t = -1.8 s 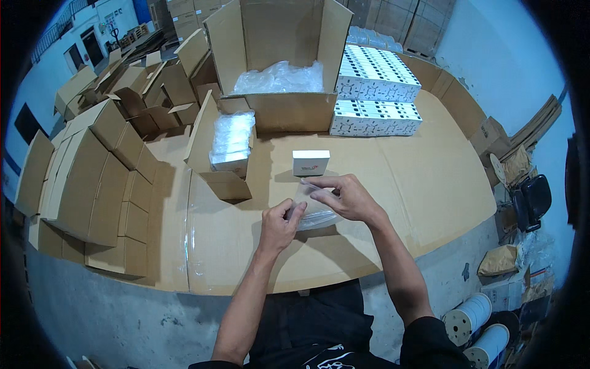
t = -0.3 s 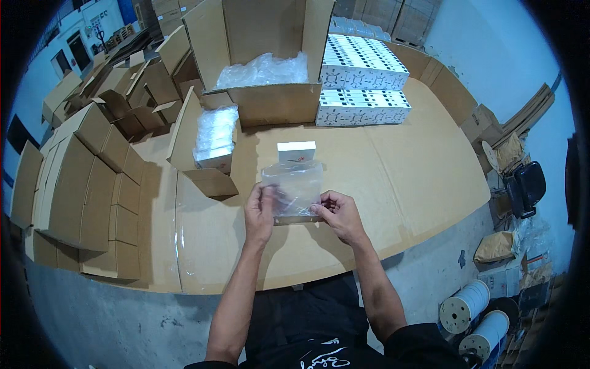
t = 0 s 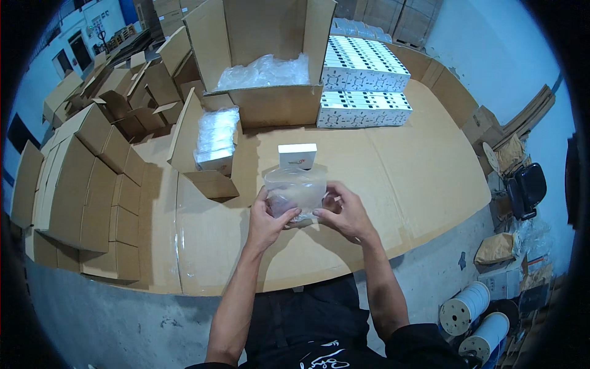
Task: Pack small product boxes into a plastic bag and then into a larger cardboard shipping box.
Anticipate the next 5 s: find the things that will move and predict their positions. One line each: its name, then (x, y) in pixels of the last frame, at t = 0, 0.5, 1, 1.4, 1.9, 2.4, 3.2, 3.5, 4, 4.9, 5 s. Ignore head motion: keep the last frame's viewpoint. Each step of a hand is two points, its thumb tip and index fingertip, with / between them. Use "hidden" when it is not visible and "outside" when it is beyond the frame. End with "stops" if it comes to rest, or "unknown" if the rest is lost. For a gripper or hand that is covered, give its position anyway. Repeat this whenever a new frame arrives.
clear plastic bag: (296, 195) (288, 193) (286, 196) (289, 197) (293, 192) (285, 188) (286, 191) (287, 191) (286, 194) (287, 180) (287, 179)
small white product box: (297, 156) (297, 156) (297, 156) (297, 156) (297, 156) (297, 152) (299, 151) (296, 162) (295, 168) (291, 175) (290, 175)
left hand: (300, 209)/(286, 187) (298, 209)/(279, 189) (300, 212)/(276, 190) (301, 211)/(280, 190) (300, 208)/(278, 188) (293, 204)/(267, 185) (291, 205)/(268, 188) (293, 205)/(271, 190) (272, 178)/(275, 179) (267, 163)/(272, 160) (265, 162)/(270, 159)
right hand: (317, 207)/(321, 195) (289, 188)/(292, 183) (288, 198)/(277, 183) (298, 201)/(284, 180) (327, 147)/(323, 129) (312, 162)/(309, 142) (319, 156)/(325, 143) (314, 161)/(317, 148) (308, 163)/(311, 152) (299, 164)/(294, 158) (300, 163)/(293, 158)

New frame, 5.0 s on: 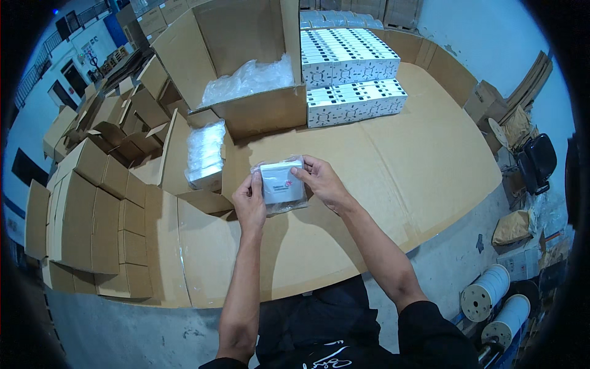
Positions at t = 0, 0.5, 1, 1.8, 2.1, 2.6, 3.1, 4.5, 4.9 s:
clear plastic bag: (281, 186) (278, 177) (281, 174) (285, 180) (285, 179) (284, 179) (277, 174) (205, 158) (200, 176)
small white product box: (282, 183) (281, 179) (284, 178) (289, 182) (289, 182) (289, 181) (298, 176) (210, 157) (203, 176)
left hand: (257, 172)/(263, 167) (253, 169)/(260, 161) (264, 170)/(264, 160) (274, 174)/(266, 178) (272, 172)/(264, 169) (271, 172)/(256, 170) (301, 189)/(300, 180) (283, 245)/(273, 224) (284, 245)/(274, 223)
right hand: (292, 168)/(286, 164) (295, 162)/(287, 153) (292, 179)/(288, 155) (300, 170)/(307, 172) (306, 166)/(303, 154) (304, 177)/(297, 169) (303, 178)/(297, 168) (243, 158)/(239, 142) (223, 168)/(220, 160)

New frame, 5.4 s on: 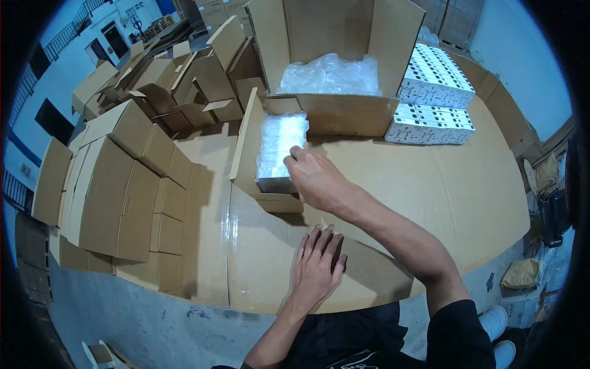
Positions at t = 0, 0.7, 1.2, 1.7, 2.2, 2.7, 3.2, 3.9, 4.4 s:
small white product box: hidden hidden hidden (467, 98) (466, 108) (435, 144) (366, 160) (365, 170) (368, 168)
left hand: (343, 259)/(338, 236) (338, 257)/(334, 235) (346, 228)/(344, 206) (350, 222)/(346, 206) (345, 220)/(345, 206) (358, 179)/(353, 167) (347, 167)/(341, 153) (346, 179)/(341, 162) (347, 171)/(337, 156)
right hand: (298, 178)/(293, 169) (289, 185)/(288, 174) (434, 135)/(435, 118) (466, 108)/(466, 90) (468, 110)/(468, 101) (436, 151)/(440, 139) (377, 179)/(374, 167) (376, 180)/(384, 167) (388, 186)/(392, 164)

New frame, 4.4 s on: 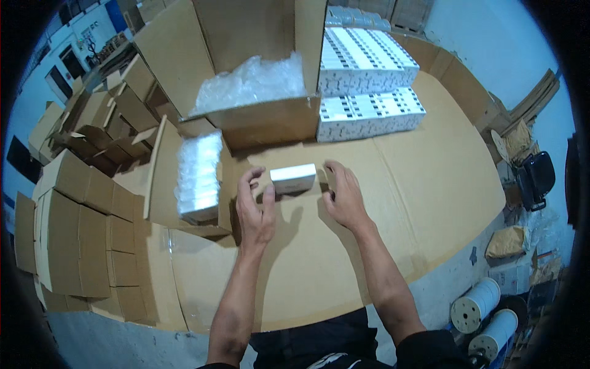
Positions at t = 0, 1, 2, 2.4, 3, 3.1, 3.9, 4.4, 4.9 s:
clear plastic bag: hidden (231, 86) (290, 223) (292, 241) (294, 233) (296, 233) (285, 231) (292, 248) (294, 255)
left hand: (270, 187)/(260, 171) (219, 87)/(223, 85) (275, 217)/(271, 209) (274, 227)/(274, 224) (298, 261)/(296, 255) (293, 266)/(293, 259) (271, 230)/(276, 229) (279, 235)/(274, 236) (295, 243)/(278, 237)
right hand: (328, 191)/(328, 168) (326, 191)/(326, 174) (307, 225)/(304, 218) (301, 237)/(302, 237) (316, 232)/(316, 234) (319, 230)/(319, 232) (306, 237)/(309, 225) (331, 234)/(333, 221) (293, 240)/(290, 229)

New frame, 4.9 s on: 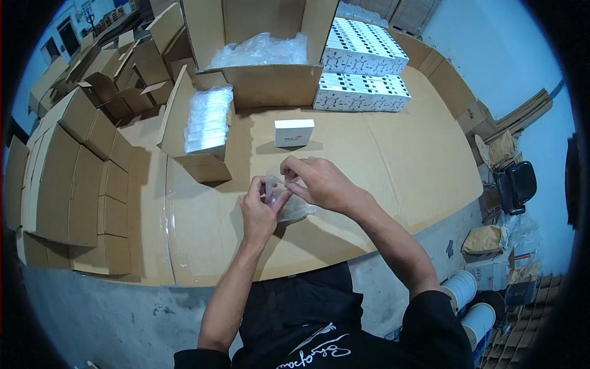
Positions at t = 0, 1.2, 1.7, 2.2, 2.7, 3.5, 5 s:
small white product box: (294, 133) (294, 133) (294, 133) (294, 134) (304, 126) (302, 153) (287, 173)
clear plastic bag: (289, 201) (284, 187) (288, 179) (287, 176) (285, 178) (285, 180) (288, 166)
left hand: (289, 191)/(273, 185) (296, 205)/(277, 184) (291, 203)/(274, 185) (291, 200)/(271, 182) (291, 199)/(272, 184) (289, 200)/(271, 185) (264, 153)/(272, 155)
right hand: (289, 184)/(288, 172) (297, 185)/(285, 170) (315, 127)/(308, 113) (307, 142)/(308, 118) (327, 135)/(332, 128) (324, 145)/(328, 138) (304, 153)/(296, 149)

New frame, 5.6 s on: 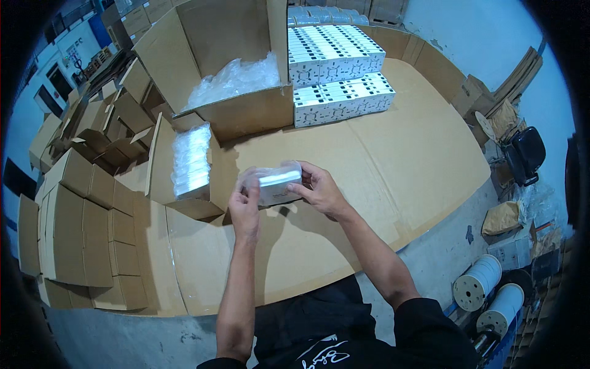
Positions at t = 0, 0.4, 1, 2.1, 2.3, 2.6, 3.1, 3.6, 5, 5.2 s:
small white product box: (279, 186) (282, 192) (284, 189) (274, 159) (215, 155) (194, 180) (183, 191) (192, 206) stops
clear plastic bag: (276, 183) (276, 192) (279, 186) (267, 158) (209, 153) (187, 179) (178, 190) (189, 205) stops
left hand: (256, 181)/(257, 170) (272, 190)/(272, 185) (269, 179)/(262, 184) (276, 243)/(266, 221) (274, 245)/(266, 226) unknown
right hand: (287, 187)/(284, 165) (296, 185)/(290, 182) (300, 183)/(294, 172) (290, 162)/(287, 151) (244, 162)/(240, 147) (215, 181)/(208, 165) (205, 186)/(199, 179) (204, 208)/(205, 202) (380, 71)/(380, 54) (382, 69)/(381, 56)

